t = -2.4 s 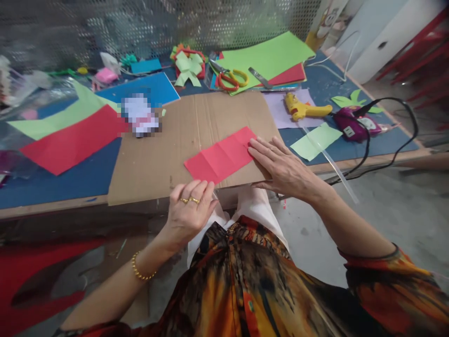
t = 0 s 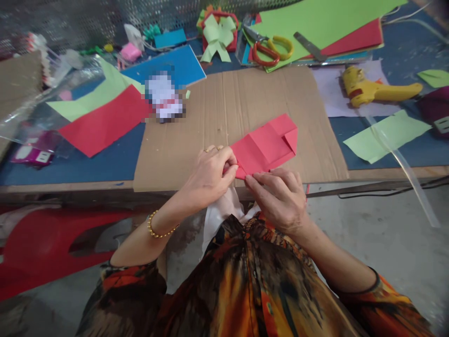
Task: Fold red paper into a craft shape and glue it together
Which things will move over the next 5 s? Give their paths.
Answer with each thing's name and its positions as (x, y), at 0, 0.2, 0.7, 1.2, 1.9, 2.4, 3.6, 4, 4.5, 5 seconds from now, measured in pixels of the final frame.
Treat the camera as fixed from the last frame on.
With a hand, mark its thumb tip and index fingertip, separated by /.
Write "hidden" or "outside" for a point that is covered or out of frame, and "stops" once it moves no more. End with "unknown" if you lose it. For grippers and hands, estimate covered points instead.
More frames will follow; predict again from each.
left hand: (230, 166)/(231, 172) (230, 165)/(231, 171) (230, 165)/(231, 170) (229, 165)/(231, 169) (228, 165)/(231, 169) (231, 164)/(234, 170) (248, 189)/(238, 170) (244, 191)/(238, 171) (241, 185)/(239, 169) (236, 184)/(240, 168)

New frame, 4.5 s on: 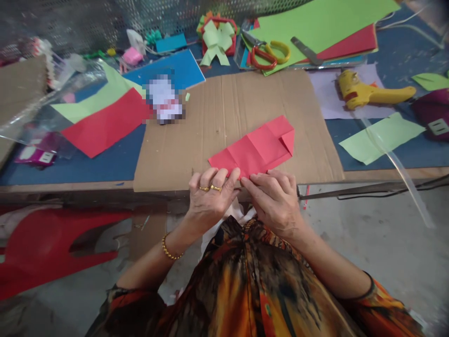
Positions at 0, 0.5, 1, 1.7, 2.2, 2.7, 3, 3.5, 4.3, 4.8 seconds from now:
creased red paper sheet: (253, 152) (252, 151) (249, 144) stops
left hand: (239, 186)/(236, 169) (234, 184)/(237, 168) (234, 186)/(231, 161) (223, 166)/(220, 169) (212, 164)/(209, 165) (217, 157)/(209, 159) (218, 162)/(213, 161) stops
right hand: (251, 189)/(240, 180) (254, 189)/(242, 180) (234, 181)/(233, 173) (236, 178)/(235, 173) (236, 179)/(234, 171) (233, 183)/(234, 171) (240, 173)/(240, 171) (241, 174)/(238, 177) (251, 177)/(242, 181) (242, 175)/(242, 176)

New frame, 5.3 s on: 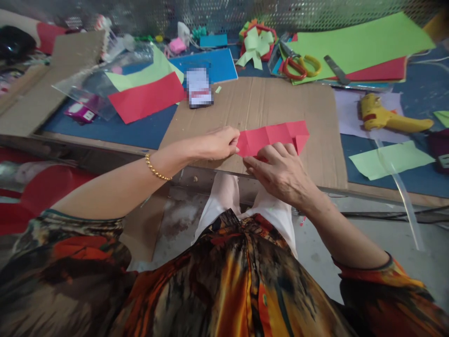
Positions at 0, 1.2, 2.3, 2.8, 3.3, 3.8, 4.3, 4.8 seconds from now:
left hand: (235, 150)/(231, 148) (240, 158)/(232, 153) (254, 188)/(257, 152) (245, 186)/(256, 153) (246, 187)/(256, 148) (248, 189)/(265, 158) (248, 186)/(258, 146) (240, 147)/(247, 127)
right hand: (251, 166)/(249, 164) (252, 172)/(248, 162) (251, 171)/(249, 167) (283, 171)/(285, 146) (271, 180)/(286, 147) (267, 183)/(269, 157) (277, 182)/(284, 151) (297, 141)/(297, 127)

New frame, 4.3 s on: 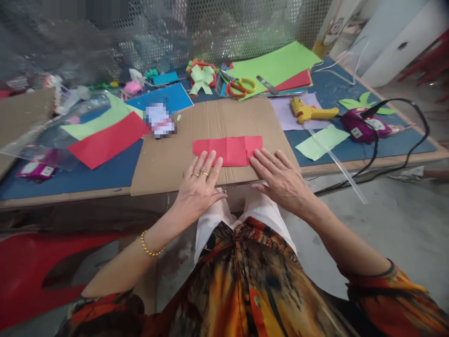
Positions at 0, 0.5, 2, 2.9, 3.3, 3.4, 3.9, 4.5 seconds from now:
creased red paper sheet: (228, 151) (228, 151) (241, 145) (235, 147) (232, 146) (232, 145) (233, 144) (230, 140)
left hand: (227, 195)/(223, 159) (209, 164)/(210, 145) (227, 160)/(229, 161) (224, 189)/(233, 168) (230, 182)/(228, 163) (233, 166)/(224, 162) (252, 168)/(226, 149) (233, 134)/(212, 128)
right hand: (250, 185)/(247, 157) (252, 147)/(250, 135) (241, 146)/(255, 147) (243, 144)/(256, 146) (248, 142)/(250, 144) (249, 141)/(248, 143) (248, 136)/(247, 137) (239, 139)/(254, 141)

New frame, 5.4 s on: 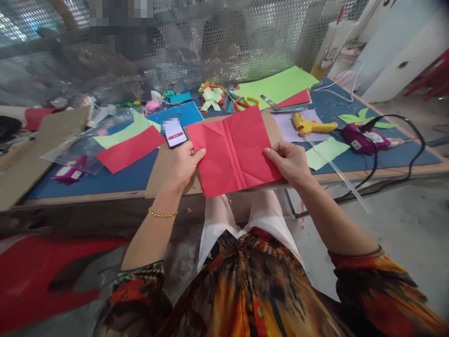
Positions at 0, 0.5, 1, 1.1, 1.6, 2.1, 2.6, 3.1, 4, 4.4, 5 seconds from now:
creased red paper sheet: (234, 152) (234, 153) (235, 152) (236, 152) (236, 151) (237, 150) (237, 151) (234, 150) (232, 166) (232, 177) (227, 174)
right hand: (264, 150)/(270, 158) (263, 151)/(269, 160) (265, 151)/(270, 161) (265, 151)/(270, 161) (267, 151)/(272, 159) (267, 151)/(272, 159) (267, 150)/(273, 159) (266, 150)/(271, 160) (277, 139)/(275, 162) (259, 152)/(258, 152) (256, 153)/(259, 162)

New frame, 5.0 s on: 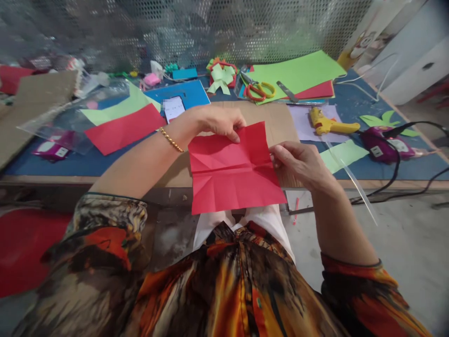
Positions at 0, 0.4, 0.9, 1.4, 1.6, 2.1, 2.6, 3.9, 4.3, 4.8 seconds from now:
creased red paper sheet: (232, 168) (233, 166) (233, 168) (235, 171) (236, 169) (234, 171) (232, 170) (231, 177) stops
left hand: (234, 145)/(238, 144) (233, 144)/(238, 137) (235, 145)/(244, 142) (229, 147)/(245, 137) (229, 148)/(248, 136) (232, 144)/(248, 133) (228, 139)/(246, 135) (234, 137)/(245, 129) (234, 141)/(247, 114) (234, 139)/(247, 122)
right hand: (268, 149)/(269, 160) (260, 158)/(260, 153) (254, 154)/(255, 152) (250, 151)/(253, 160) (247, 151)/(255, 161) (239, 152)/(253, 159) (237, 154)/(251, 156) (227, 136)/(234, 138) (227, 141)/(238, 145) (230, 143)/(238, 142)

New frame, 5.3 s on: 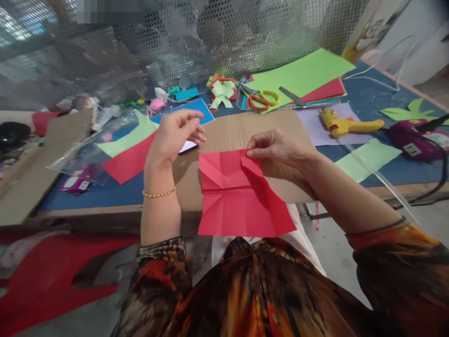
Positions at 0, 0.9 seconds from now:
creased red paper sheet: (239, 190) (231, 182)
left hand: (202, 120)/(205, 121) (208, 162)/(205, 163)

